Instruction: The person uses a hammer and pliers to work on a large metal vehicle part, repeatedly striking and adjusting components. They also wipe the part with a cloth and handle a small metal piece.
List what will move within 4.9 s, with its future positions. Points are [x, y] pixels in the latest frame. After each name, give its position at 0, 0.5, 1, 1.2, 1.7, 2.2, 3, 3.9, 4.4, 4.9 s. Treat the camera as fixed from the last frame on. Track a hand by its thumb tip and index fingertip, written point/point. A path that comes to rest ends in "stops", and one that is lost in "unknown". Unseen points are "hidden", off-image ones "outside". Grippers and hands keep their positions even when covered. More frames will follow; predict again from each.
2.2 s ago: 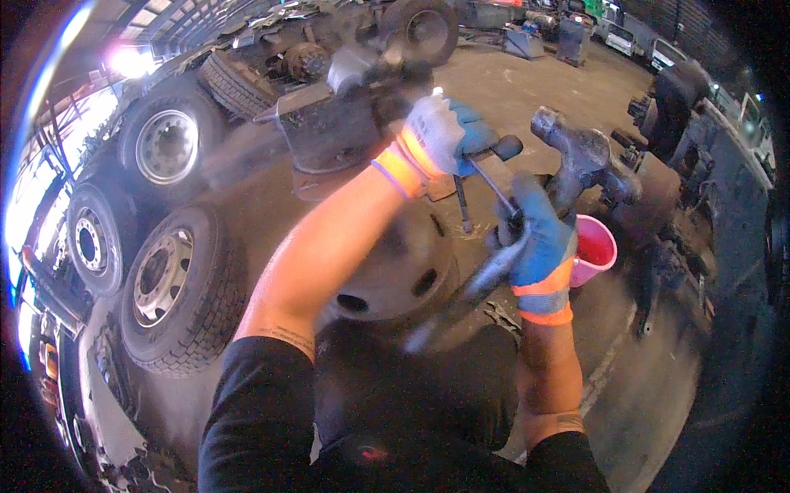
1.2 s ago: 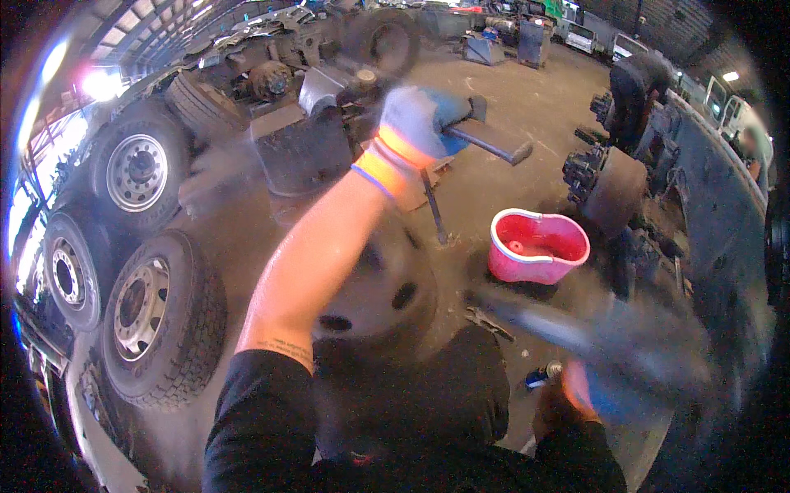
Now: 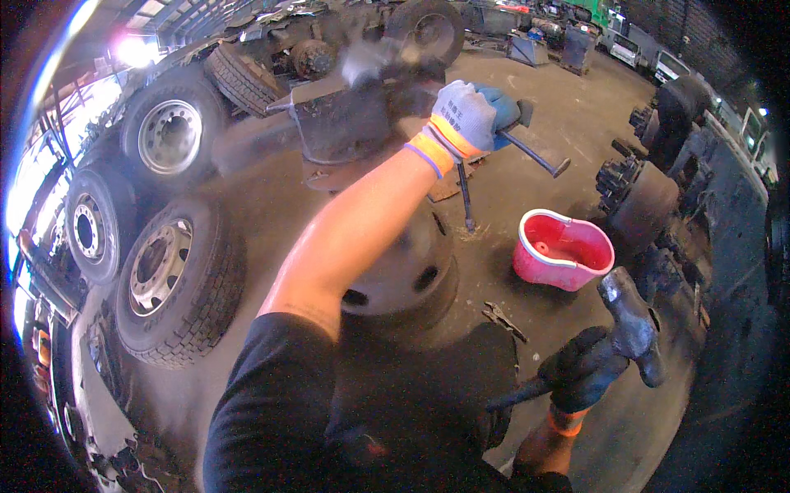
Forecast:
ball-peen hammer: [595, 357] [593, 264] [557, 244] [595, 326] [521, 373] [532, 347] hidden hidden hidden hidden
flat metal bar with bent end: [525, 147] [522, 144] [503, 117] [522, 146] [500, 243] [495, 346] hidden hidden hidden hidden
vise handle rod: [464, 189] [464, 189] [464, 189] [464, 189] [464, 189] [464, 189] [464, 189] [416, 138] [437, 35] [467, 126]
left hand: [499, 133]/[499, 119] [504, 133]/[505, 118] [501, 81]/[500, 69] [503, 134]/[501, 119] [491, 198]/[487, 191] [469, 348]/[468, 339] [433, 335]/[431, 328] [421, 36]/[412, 38] [419, 40]/[408, 43] [390, 60]/[381, 59]
right hand: [603, 347]/[607, 343] [622, 251]/[588, 261] [611, 257]/[587, 257] [616, 310]/[599, 305] [521, 359]/[515, 357] [527, 330]/[527, 336] [493, 347]/[501, 344] [420, 131]/[421, 142] [439, 28]/[434, 27] [503, 165]/[489, 156]

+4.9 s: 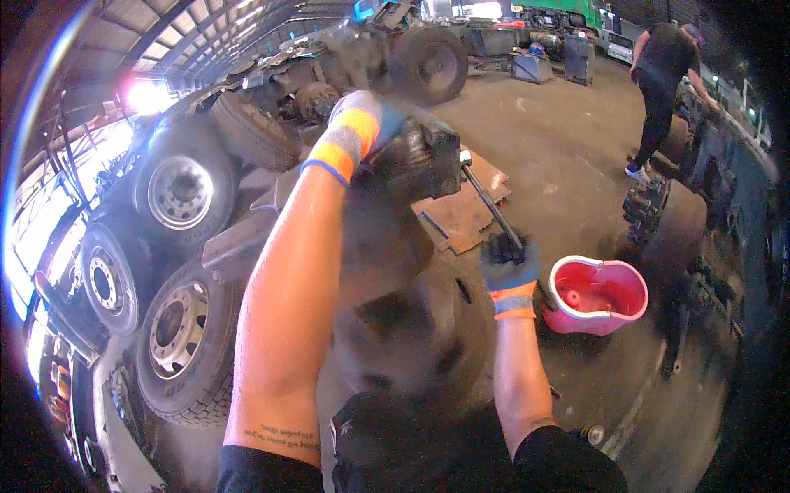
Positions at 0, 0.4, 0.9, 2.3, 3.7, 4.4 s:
vise handle rod: [490, 207] [465, 209] hidden [464, 222] stops
dark metal vehicle part with cylindrical pivot: [410, 142] [408, 142] [429, 164] [432, 360] [415, 382] [435, 374]
left hand: [388, 126]/[377, 124] [388, 138]/[392, 135] [398, 131]/[402, 130] [409, 335]/[413, 357] [370, 370]/[398, 370] [402, 345]/[464, 370]
right hand: [532, 237]/[516, 228] [500, 231]/[486, 228] [437, 167]/[426, 158] [417, 398]/[450, 325] [410, 400]/[424, 335] [450, 407]/[480, 351]

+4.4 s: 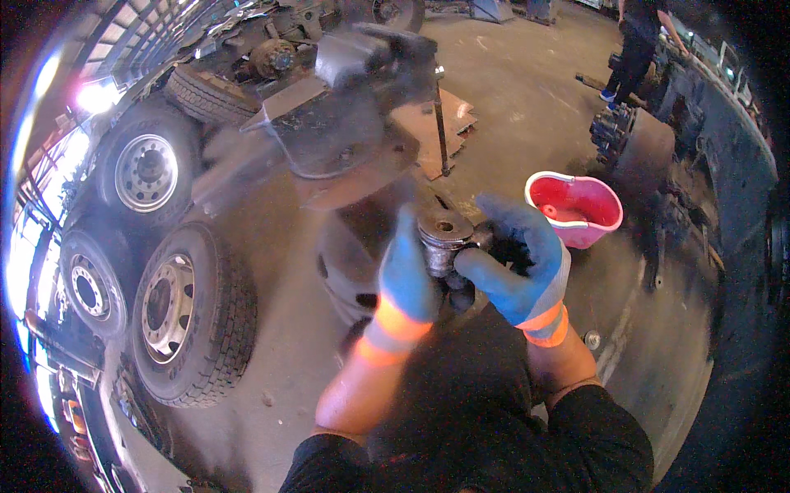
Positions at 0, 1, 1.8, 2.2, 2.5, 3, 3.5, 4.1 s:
dark metal vehicle part with cylindrical pivot: [444, 240] [424, 96] [416, 69] [404, 62] [403, 61] [399, 60] [404, 55] [404, 51]
left hand: [412, 207]/[471, 231] [437, 96]/[414, 80] [385, 57]/[400, 53] [377, 21]/[370, 20] [400, 16]/[372, 22] [394, 20]/[378, 22] [403, 22]/[380, 23] [397, 13]/[369, 17]
right hand: [468, 263]/[484, 205] [453, 103]/[432, 96] [410, 68]/[400, 70] [407, 58]/[396, 59] [406, 56]/[394, 64] [403, 57]/[390, 67] [412, 47]/[395, 63] [412, 41]/[390, 56]

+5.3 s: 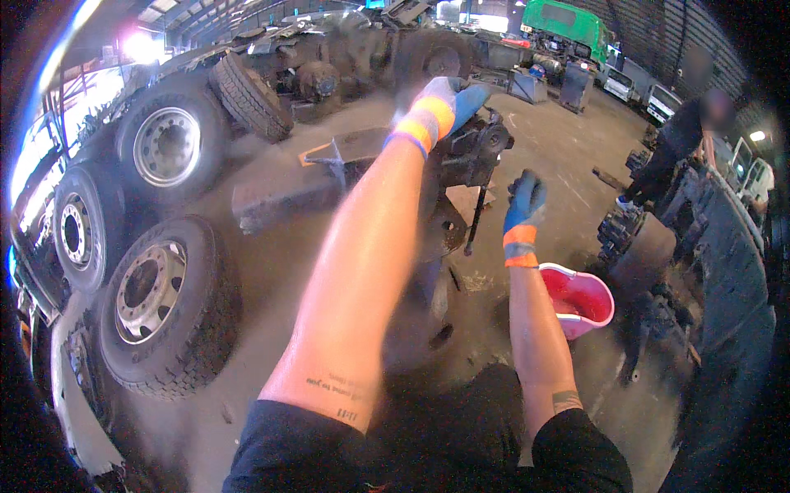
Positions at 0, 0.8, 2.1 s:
vise handle rod: [478, 214] [472, 197] [520, 213]
dark metal vehicle part with cylindrical pivot: [483, 138] [466, 128] [512, 271]
left hand: [488, 94]/[472, 100] [468, 80]/[465, 96] [524, 298]/[514, 261]
right hand: [531, 176]/[522, 172] [467, 215]/[471, 217] [541, 271]/[518, 248]

